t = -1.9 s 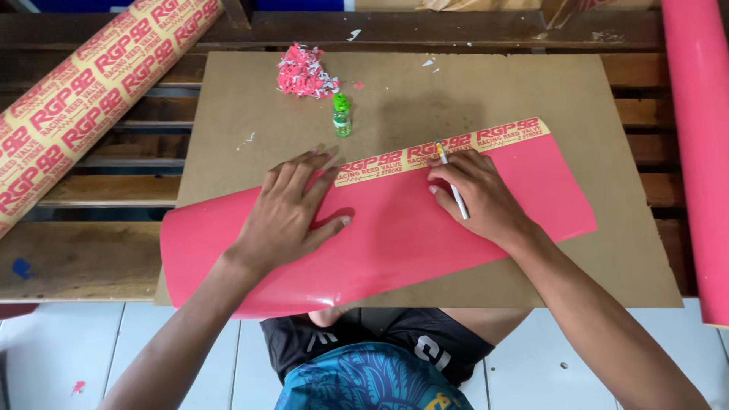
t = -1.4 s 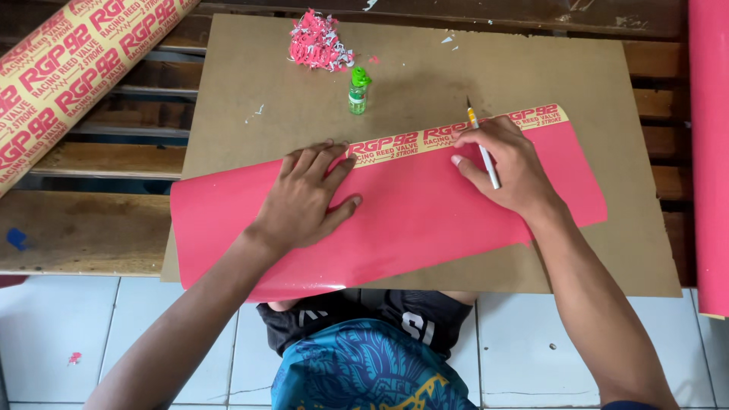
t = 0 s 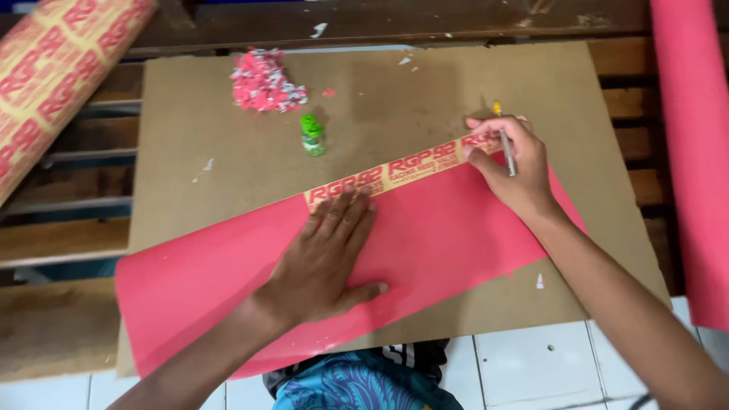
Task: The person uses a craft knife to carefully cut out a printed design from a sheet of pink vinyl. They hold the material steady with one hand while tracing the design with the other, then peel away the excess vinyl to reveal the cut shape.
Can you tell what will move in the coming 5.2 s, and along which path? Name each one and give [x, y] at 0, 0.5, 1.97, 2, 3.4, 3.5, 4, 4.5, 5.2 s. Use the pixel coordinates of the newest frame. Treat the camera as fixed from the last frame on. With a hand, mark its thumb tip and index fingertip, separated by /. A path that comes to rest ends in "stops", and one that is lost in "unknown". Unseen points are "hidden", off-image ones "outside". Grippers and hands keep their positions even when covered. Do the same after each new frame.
pink vinyl sheet with lettering: [370, 241] [358, 268] [375, 252] [377, 250] [364, 258] [371, 255] [408, 231] [427, 230] [432, 226]
silver craft knife: [505, 142] [579, 121] [566, 123] [574, 120] [490, 215] [496, 210] [432, 148] [452, 148] [443, 130]
left hand: [385, 292]/[370, 210] [401, 242]/[390, 171] [461, 150]/[446, 103] [461, 149]/[448, 101] [362, 309]/[345, 229] [370, 299]/[353, 223] [371, 238]/[379, 196] [350, 254]/[351, 218] [331, 205]/[324, 196]
right hand: [464, 150]/[476, 131] [583, 107]/[554, 117] [549, 108]/[541, 114] [555, 107]/[548, 113] [453, 241]/[463, 214] [459, 232]/[467, 212] [405, 166]/[405, 146] [431, 145]/[418, 143] [419, 128]/[417, 125]

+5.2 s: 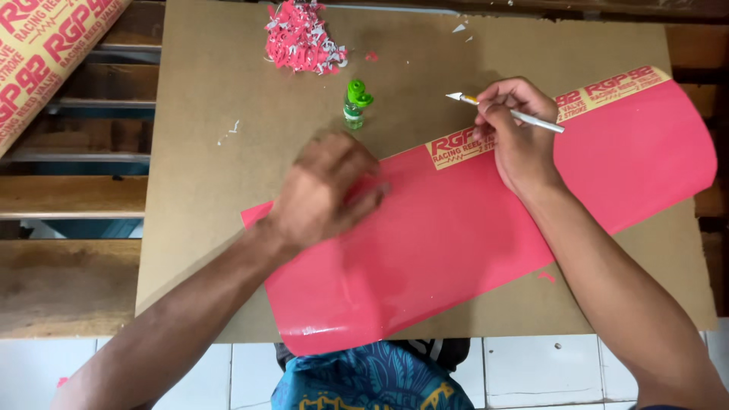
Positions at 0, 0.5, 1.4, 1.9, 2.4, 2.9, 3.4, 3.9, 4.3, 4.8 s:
pink vinyl sheet with lettering: [478, 216] [479, 208] [474, 212] [484, 202] [479, 196] [475, 205] [475, 206] [488, 216] [462, 224] [419, 259]
silver craft knife: [509, 112] [506, 114] [505, 116] [506, 114] [503, 111] [509, 115] [503, 114] [616, 127] [532, 257] [632, 283]
small green bottle: [355, 106] [357, 106] [279, 72] [337, 101] [350, 121] [275, 77] [311, 92] [316, 99] stops
left hand: [382, 183]/[374, 172] [368, 102]/[367, 84] [273, 49]/[268, 45] [340, 85]/[321, 60] [352, 119]/[345, 69] [253, 52]/[263, 51] [317, 95]/[296, 28] [329, 119]/[283, 8] [335, 142]/outside [460, 282]/[476, 217]
right hand: [480, 106]/[481, 102] [478, 105]/[476, 103] [482, 111]/[479, 107] [484, 107]/[483, 108] [476, 110]/[472, 97] [479, 109]/[478, 100] [477, 107]/[475, 99] [602, 93]/[542, 109] [496, 255]/[504, 229] [613, 268]/[594, 249]

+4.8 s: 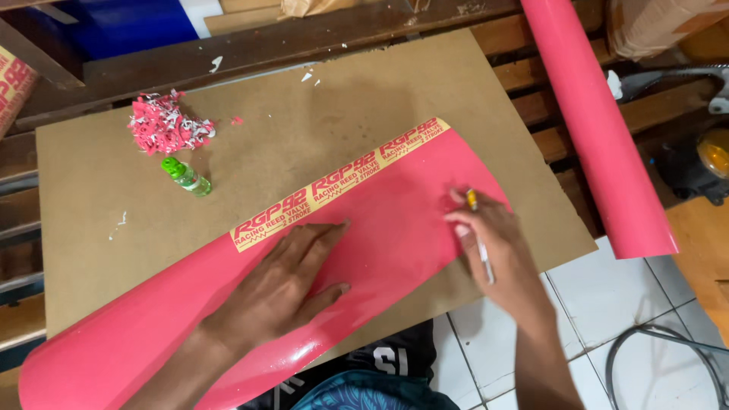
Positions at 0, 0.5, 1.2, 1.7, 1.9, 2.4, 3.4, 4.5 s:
pink vinyl sheet with lettering: [296, 279] [286, 288] [297, 278] [296, 281] [302, 279] [308, 281] [315, 276] [305, 280]
left hand: [346, 287]/[341, 227] [347, 255]/[343, 192] [229, 171]/[275, 149] [101, 157]/[190, 128] [181, 155]/[265, 154] [443, 200]/[440, 161] [453, 205]/[444, 157] [393, 278]/[398, 217]
right hand: [464, 230]/[445, 220] [442, 245]/[442, 228] [441, 238]/[444, 224] [442, 236]/[447, 224] [439, 238]/[443, 227] [443, 243]/[457, 233] [444, 242]/[464, 234] [438, 244]/[461, 238]

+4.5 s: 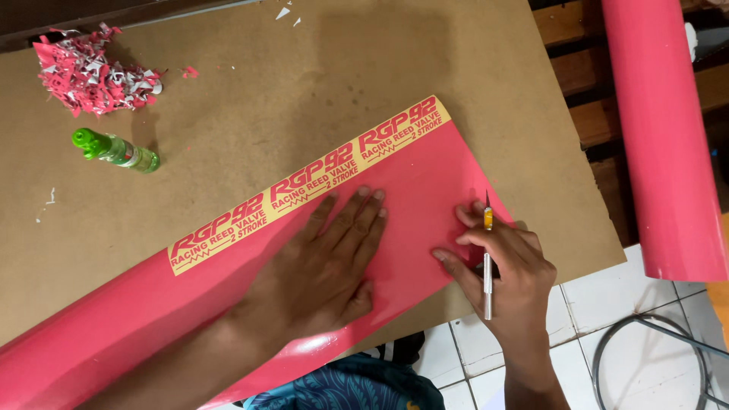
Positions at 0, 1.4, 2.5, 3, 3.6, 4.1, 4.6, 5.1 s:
pink vinyl sheet with lettering: [262, 290] [263, 299] [228, 322] [201, 325] [160, 334] [155, 323] [183, 286] [205, 256]
silver craft knife: [487, 259] [491, 260] [469, 274] [441, 282] [436, 318] [454, 74] [417, 77] [417, 91]
left hand: [375, 284]/[385, 211] [378, 278]/[391, 206] [404, 267]/[416, 200] [327, 298]/[343, 241] [347, 294]/[345, 237] [346, 282]/[328, 234] [389, 246]/[370, 194] [380, 226]/[378, 181]
right hand: [432, 249]/[462, 244] [434, 252]/[462, 242] [411, 270]/[433, 258] [383, 269]/[407, 259] [416, 307]/[399, 287] [426, 95]/[422, 91] [395, 112]/[399, 103] [389, 129]/[399, 114]

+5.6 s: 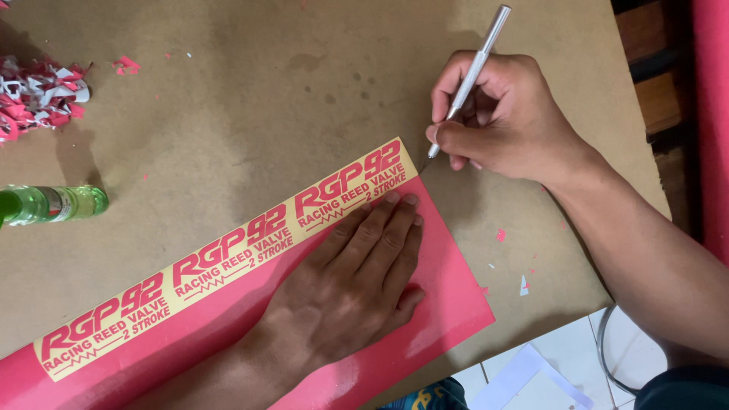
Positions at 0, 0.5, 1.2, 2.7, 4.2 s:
pink vinyl sheet with lettering: [205, 353] [206, 353] [205, 356] [209, 369] [202, 374]
silver craft knife: [467, 85] [460, 85] [445, 112] [474, 91] [465, 105]
left hand: [422, 279]/[418, 220] [423, 280]/[419, 222] [421, 285]/[429, 218] [420, 287]/[410, 238] [408, 272]/[384, 251]
right hand: [430, 130]/[443, 120] [423, 132]/[441, 122] [411, 160]/[427, 144] [430, 139]/[451, 125] [423, 145]/[442, 139]

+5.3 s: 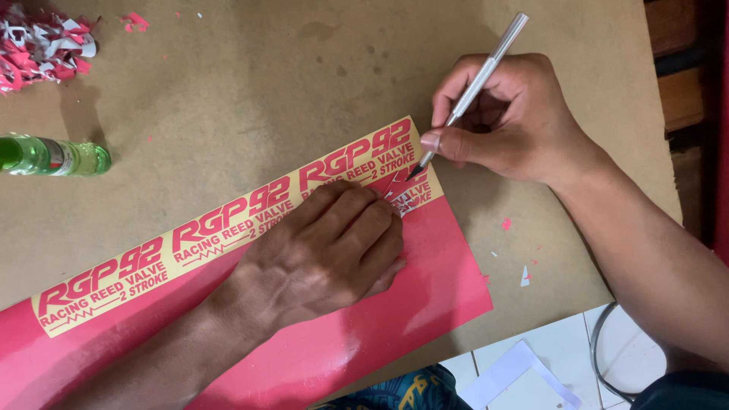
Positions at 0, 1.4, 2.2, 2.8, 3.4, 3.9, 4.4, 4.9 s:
pink vinyl sheet with lettering: [199, 330] [202, 326] [197, 331] [199, 340] [187, 356] [186, 349] stops
silver craft knife: [469, 96] [482, 91] [483, 93] [441, 137] [475, 111] [482, 105] stops
left hand: [409, 244]/[385, 228] [391, 228]/[370, 235] [398, 231]/[361, 233] [382, 237]/[355, 235] [377, 259]/[357, 246] [381, 259]/[355, 248] [382, 267]/[358, 246] [369, 257]/[354, 251]
right hand: [420, 138]/[442, 127] [434, 126]/[458, 113] [433, 129]/[454, 122] [417, 180]/[425, 168] [425, 141]/[443, 139] [430, 136]/[449, 134] stops

